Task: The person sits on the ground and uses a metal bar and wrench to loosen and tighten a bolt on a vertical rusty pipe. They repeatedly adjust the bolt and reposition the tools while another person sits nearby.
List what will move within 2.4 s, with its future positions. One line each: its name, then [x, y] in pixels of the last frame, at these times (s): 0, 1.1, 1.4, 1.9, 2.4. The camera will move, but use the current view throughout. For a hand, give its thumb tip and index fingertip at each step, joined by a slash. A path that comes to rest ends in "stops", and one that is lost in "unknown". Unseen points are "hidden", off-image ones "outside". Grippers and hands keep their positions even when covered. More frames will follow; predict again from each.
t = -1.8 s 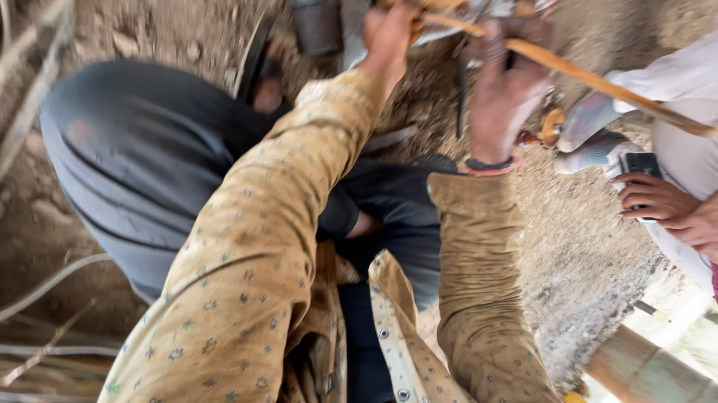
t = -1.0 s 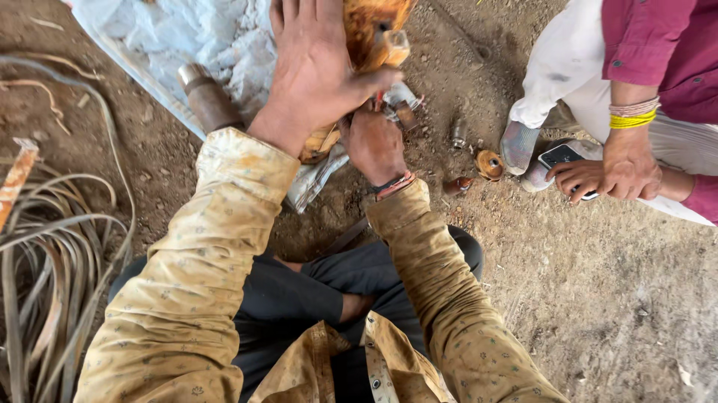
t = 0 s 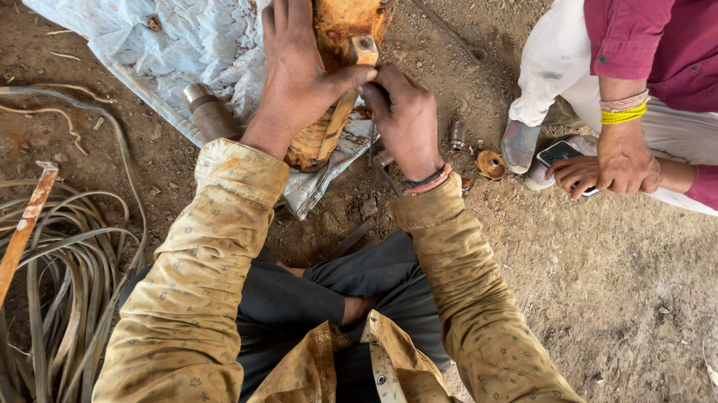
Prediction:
rusty orange pipe assembly: [337, 62] [330, 95] [334, 49] [339, 35] [343, 34]
left hand: [365, 78]/outside [366, 78]/[339, 39] [362, 80]/outside [358, 79]/outside [365, 79]/outside
right hand: [366, 83]/[373, 82] [388, 80]/[372, 57] [377, 79]/[373, 56] [372, 65]/[377, 64] [369, 60]/[377, 59]

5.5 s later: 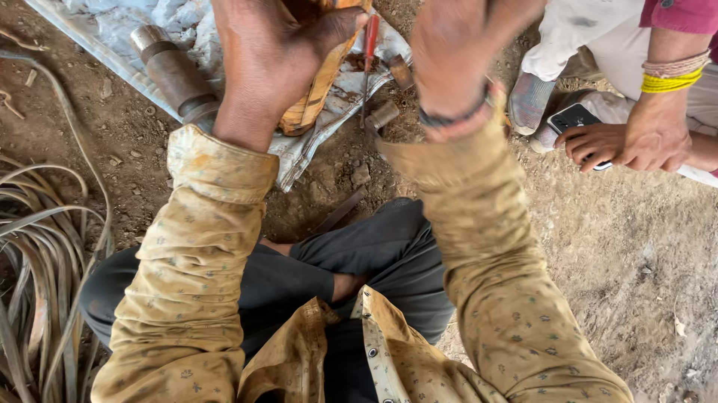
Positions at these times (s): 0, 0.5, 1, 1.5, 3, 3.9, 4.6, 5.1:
rusty orange pipe assembly: [320, 50] outside outside outside hidden outside outside outside
rusty flat metal strip with bent end: [328, 69] hidden hidden hidden hidden [306, 70] [291, 75] outside
right hand: [450, 3]/outside outside outside outside [252, 53]/[237, 49] [470, 340]/[454, 325] outside outside

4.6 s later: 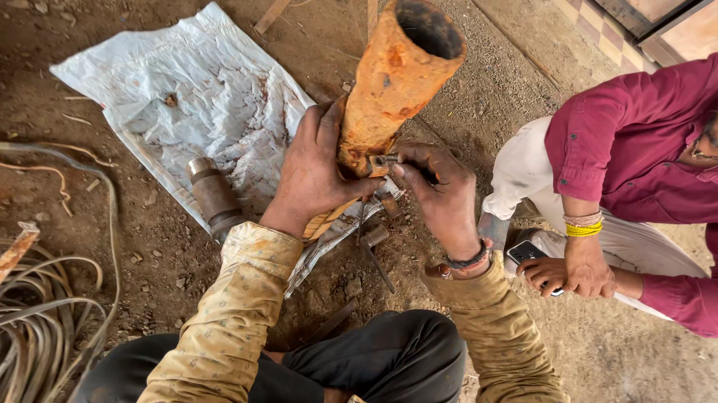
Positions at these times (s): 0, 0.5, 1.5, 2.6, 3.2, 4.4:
rusty orange pipe assembly: [365, 129] [366, 128] [364, 130] [361, 122] [365, 123] [362, 185]
rusty flat metal strip with bent end: [339, 209] [373, 167] [372, 164] hidden hidden hidden
left hand: [377, 185]/[342, 97] [379, 182]/[335, 102] [379, 183]/[337, 106] [389, 171]/[340, 99] [387, 173]/[338, 99] [374, 195]/[362, 157]
right hand: [399, 168]/[403, 149] [399, 167]/[407, 152] [401, 164]/[406, 146] [399, 150]/[405, 141] [399, 153]/[403, 152] [431, 276]/[439, 272]

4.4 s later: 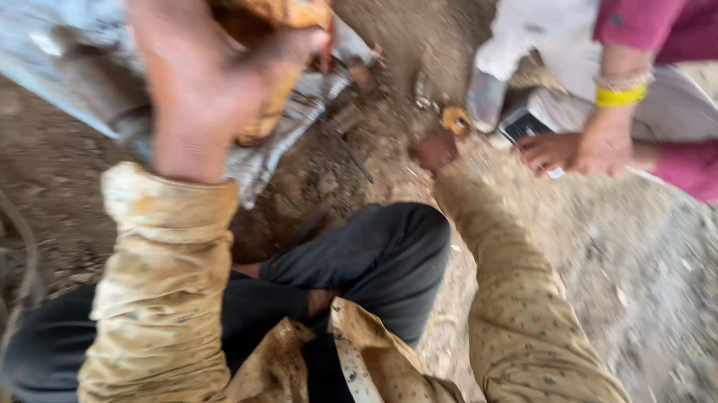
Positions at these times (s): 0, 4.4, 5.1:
rusty orange pipe assembly: [275, 39] outside hidden
left hand: [304, 58]/outside [327, 9]/outside unknown
right hand: [412, 153]/[420, 148] outside outside

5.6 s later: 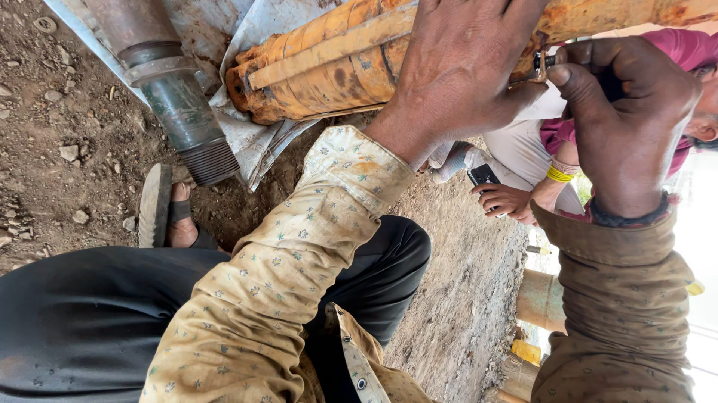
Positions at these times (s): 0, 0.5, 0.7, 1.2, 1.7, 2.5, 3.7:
rusty orange pipe assembly: hidden [475, 36] [473, 36] [474, 35] [454, 48] [496, 66] [513, 48]
small steel bolt: [546, 62] [535, 64] [547, 60] [540, 61] [531, 60] hidden [501, 59]
right hand: [565, 74]/[574, 71] [560, 59]/[562, 83] [571, 77]/[571, 66] [557, 68]/[561, 72] [554, 73]/[555, 73] [533, 76]/[551, 65] [516, 67]/[521, 76]

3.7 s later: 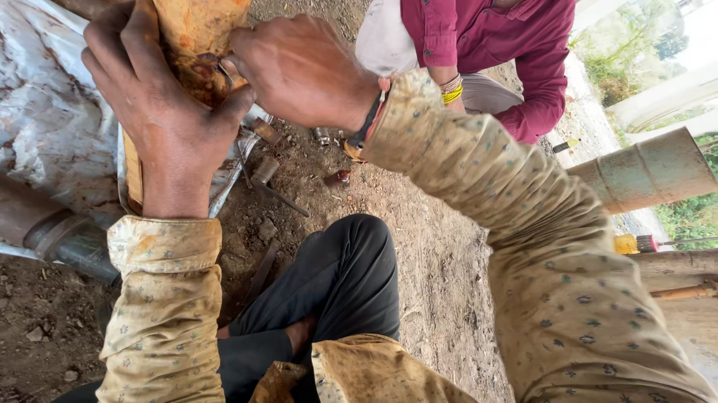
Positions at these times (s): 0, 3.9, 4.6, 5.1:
rusty orange pipe assembly: [196, 62] [224, 142] [207, 66] [191, 55]
rusty flat metal strip with bent end: hidden hidden [235, 135] [221, 139]
silver combination wrench: hidden hidden [347, 148] [313, 84]
left hand: [230, 93]/[150, 25] [187, 97]/[107, 38] [244, 90]/[146, 7] [240, 91]/[139, 1]
right hand: [242, 63]/[260, 64] [375, 276]/[375, 269] [339, 133]/[316, 99] [289, 76]/[246, 57]

